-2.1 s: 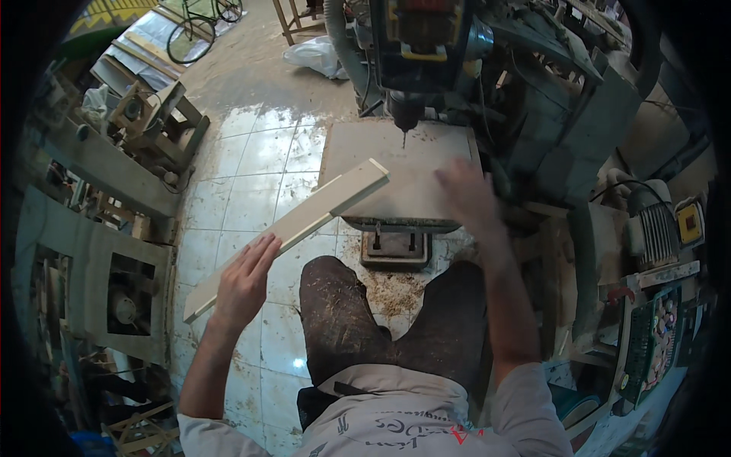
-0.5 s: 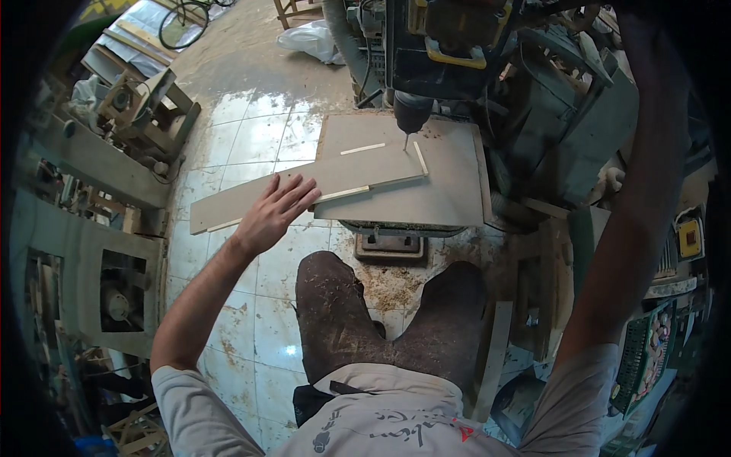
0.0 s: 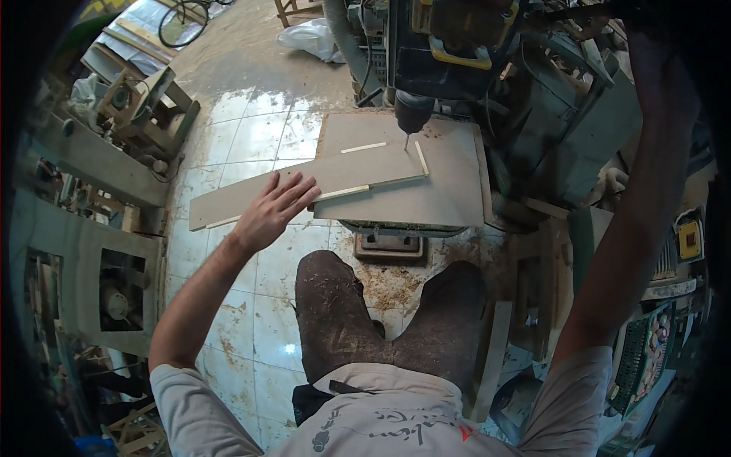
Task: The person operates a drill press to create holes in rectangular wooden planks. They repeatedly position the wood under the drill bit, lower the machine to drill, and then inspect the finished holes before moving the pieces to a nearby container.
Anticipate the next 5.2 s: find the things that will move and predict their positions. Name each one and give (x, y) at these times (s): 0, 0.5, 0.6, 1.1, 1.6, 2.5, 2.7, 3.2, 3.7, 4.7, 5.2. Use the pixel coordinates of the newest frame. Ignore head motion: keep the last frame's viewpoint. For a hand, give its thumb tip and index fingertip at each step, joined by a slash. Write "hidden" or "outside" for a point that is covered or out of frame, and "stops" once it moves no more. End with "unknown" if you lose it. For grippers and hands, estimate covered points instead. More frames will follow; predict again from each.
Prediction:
wooden drilling template with edge strips: (311, 184) (311, 183) (311, 183) (311, 183) (310, 183) (363, 225) (390, 237) (424, 193) (428, 166) (419, 167) (418, 166)
drill press feed lever with black grip: hidden (637, 79) (645, 121) (583, 177) (629, 57) hidden hidden hidden hidden hidden hidden

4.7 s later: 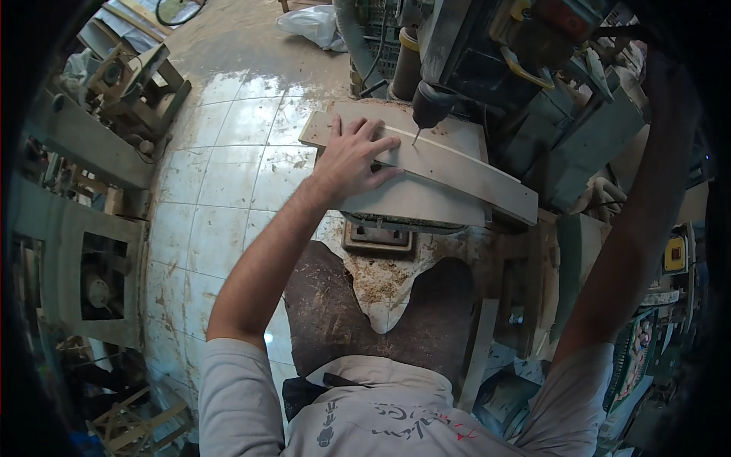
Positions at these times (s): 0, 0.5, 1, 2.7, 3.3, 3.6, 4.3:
wooden drilling template with edge strips: (423, 162) (421, 162) (420, 162) (406, 144) stops
left hand: (394, 170)/(394, 142) (394, 170)/(393, 142) (392, 170)/(391, 142) (382, 155)/(388, 128) stops

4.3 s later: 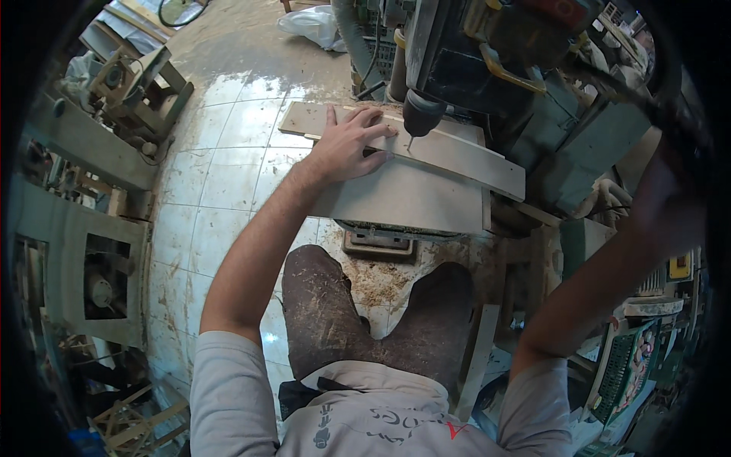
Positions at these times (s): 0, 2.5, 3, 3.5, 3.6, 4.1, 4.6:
wooden drilling template with edge strips: (405, 146) (328, 211) (328, 210) (327, 209) (328, 209) (328, 209) (339, 199)
drill press feed lever with black grip: (657, 112) hidden hidden (655, 112) (648, 154) (597, 190) (620, 11)
left hand: (382, 157)/(391, 133) (299, 269)/(311, 223) (295, 266)/(312, 220) (295, 266)/(311, 220) (295, 265)/(312, 219) (294, 266)/(309, 220) (295, 257)/(310, 215)

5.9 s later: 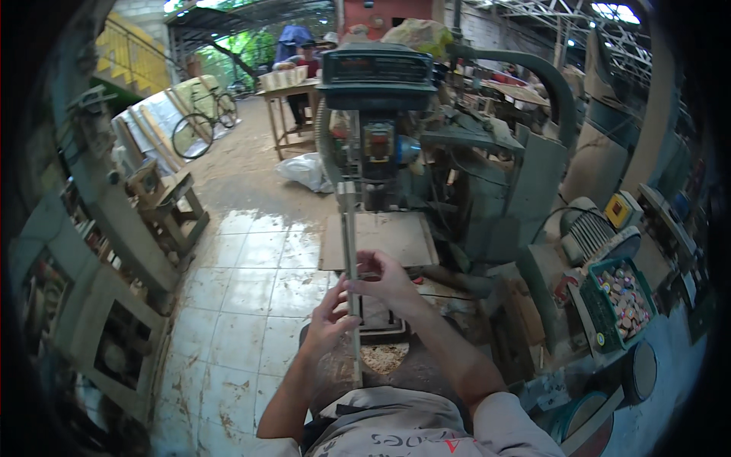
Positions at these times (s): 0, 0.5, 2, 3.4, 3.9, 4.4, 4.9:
wooden drilling template with edge strips: (349, 274) (357, 282) (355, 284) (324, 288) (325, 283) (326, 282) (343, 279)
rectangular wooden plank: (355, 274) (367, 282) (368, 280) (541, 356) (513, 392) (481, 379) (482, 382)
left hand: (358, 321)/(344, 279) (369, 321)/(355, 276) (369, 310)/(356, 270) (324, 292)/(329, 275) (327, 295)/(331, 277) (335, 301)/(334, 280) (350, 300)/(340, 269)
right hand: (349, 284)/(354, 256) (364, 287)/(367, 258) (367, 278)/(369, 252) (534, 360)/(558, 344) (507, 401)/(530, 394) (472, 416)/(488, 410) (494, 403)/(499, 404)

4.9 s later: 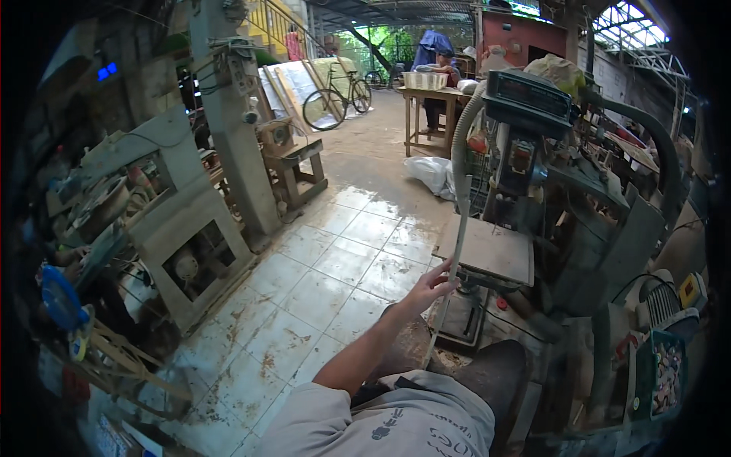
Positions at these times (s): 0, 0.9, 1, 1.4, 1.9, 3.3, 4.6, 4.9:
wooden drilling template with edge strips: (455, 265) (459, 270) (457, 268) (461, 268) (453, 266) (450, 264) (428, 272) (430, 269)
rectangular wooden plank: hidden hidden hidden hidden hidden (574, 322) hidden outside
left hand: (455, 284)/(454, 256) (462, 286)/(462, 259) (459, 287)/(460, 260) (459, 288)/(460, 258) (453, 283)/(455, 259) (432, 258)/(459, 251) (412, 233)/(425, 229) (414, 232)/(429, 227)
right hand: (515, 446)/(518, 449) (557, 447)/(562, 440) (592, 446)/(589, 440) (605, 437)/(600, 431) (613, 433)/(607, 424) (584, 358)/(552, 333) unknown

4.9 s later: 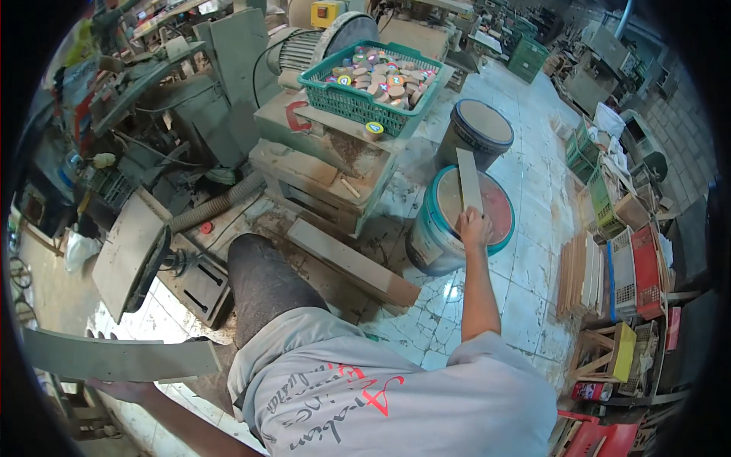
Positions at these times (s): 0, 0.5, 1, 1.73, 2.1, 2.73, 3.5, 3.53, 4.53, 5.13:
wooden drilling template with edge strips: (120, 358) (123, 358) (122, 357) (122, 358) (122, 359) (113, 355) (104, 331) (105, 331) (116, 328) (111, 323)
rectangular wooden plank: (472, 206) (474, 193) (468, 194) (470, 195) (476, 195) (390, 134) (98, 314) (101, 315) (110, 316) (108, 316)
right hand: (461, 214)/(471, 205) (465, 208)/(474, 202) (460, 206)/(470, 201) (461, 204)/(472, 199) (472, 199)/(475, 198) (426, 146)/(370, 132) (143, 336)/(119, 306) (143, 336)/(118, 308) (113, 336)/(101, 304) (132, 335)/(118, 312)

